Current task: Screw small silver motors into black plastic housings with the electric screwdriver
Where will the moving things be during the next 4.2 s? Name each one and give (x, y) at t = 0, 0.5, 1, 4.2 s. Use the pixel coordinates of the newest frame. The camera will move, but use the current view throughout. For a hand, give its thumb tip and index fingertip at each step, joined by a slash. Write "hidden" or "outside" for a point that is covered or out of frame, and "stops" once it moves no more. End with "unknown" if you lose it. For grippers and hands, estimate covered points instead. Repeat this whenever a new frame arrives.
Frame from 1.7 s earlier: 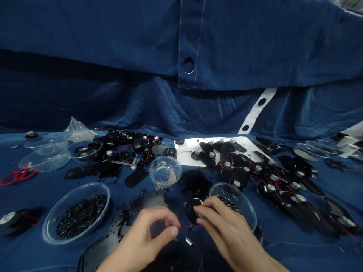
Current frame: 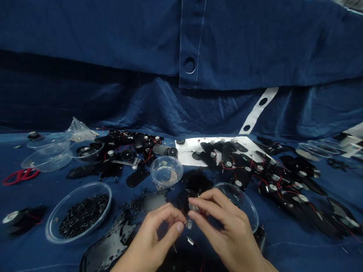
small motor with round black cap and red wire: (188, 204) (200, 181) (181, 129) hidden
left hand: (185, 221)/(186, 229) (187, 229)/(198, 215) (171, 112)/(171, 114) (170, 145)/(173, 141)
right hand: (197, 211)/(188, 201) (210, 181)/(205, 171) (185, 124)/(181, 122) (168, 140)/(170, 139)

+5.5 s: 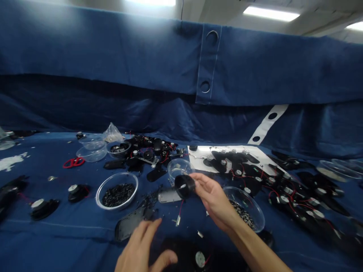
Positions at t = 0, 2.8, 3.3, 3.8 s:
left hand: (168, 231)/(164, 209) (231, 184)/(239, 183) unknown
right hand: (192, 181)/(187, 177) (288, 238)/(279, 221) (341, 227)/(347, 230) outside/(242, 247)

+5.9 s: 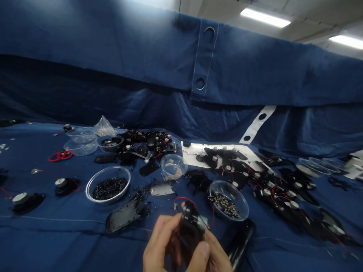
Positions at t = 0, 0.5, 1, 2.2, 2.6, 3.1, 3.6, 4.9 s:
long black plastic housing with silver motor: hidden hidden (186, 235) (183, 232) (187, 239) (183, 232) (176, 228) (177, 225)

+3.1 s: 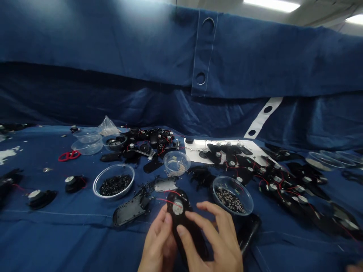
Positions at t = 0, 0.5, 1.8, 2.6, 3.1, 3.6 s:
long black plastic housing with silver motor: (185, 225) (179, 222) (179, 219) (178, 229) (174, 230) (185, 240)
black electric screwdriver: (248, 233) (248, 233) (248, 233) (248, 233) (251, 262) (279, 262)
left hand: (169, 215)/(172, 205) (171, 214)/(169, 206) (183, 224)/(172, 212) (168, 211)/(168, 206) (167, 213)/(164, 204) (179, 227)/(176, 217)
right hand: (189, 221)/(190, 210) (190, 219)/(185, 217) (185, 224)/(184, 227) (228, 232)/(219, 222) (262, 267)/(240, 245) (330, 260)/(310, 245)

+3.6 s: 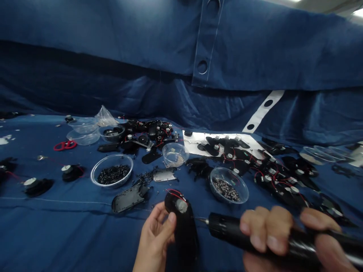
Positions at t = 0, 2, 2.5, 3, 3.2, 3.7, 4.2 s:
long black plastic housing with silver motor: (183, 225) (185, 227) (184, 225) (186, 227) (186, 228) (186, 229) (177, 222)
black electric screwdriver: (278, 240) hidden (278, 219) (276, 223) (276, 225) (270, 232) (282, 228)
left hand: (177, 213)/(174, 204) (178, 213)/(178, 206) (179, 209)/(179, 208) (180, 209)/(182, 207) (182, 212)/(181, 207) (183, 215)/(182, 209) (163, 205)/(165, 196)

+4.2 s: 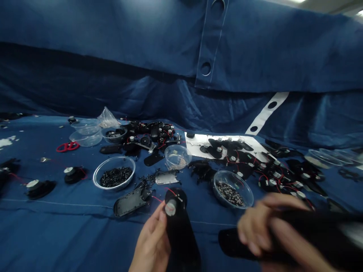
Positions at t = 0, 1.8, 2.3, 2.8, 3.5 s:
black electric screwdriver: (295, 242) hidden hidden (227, 230) (221, 227)

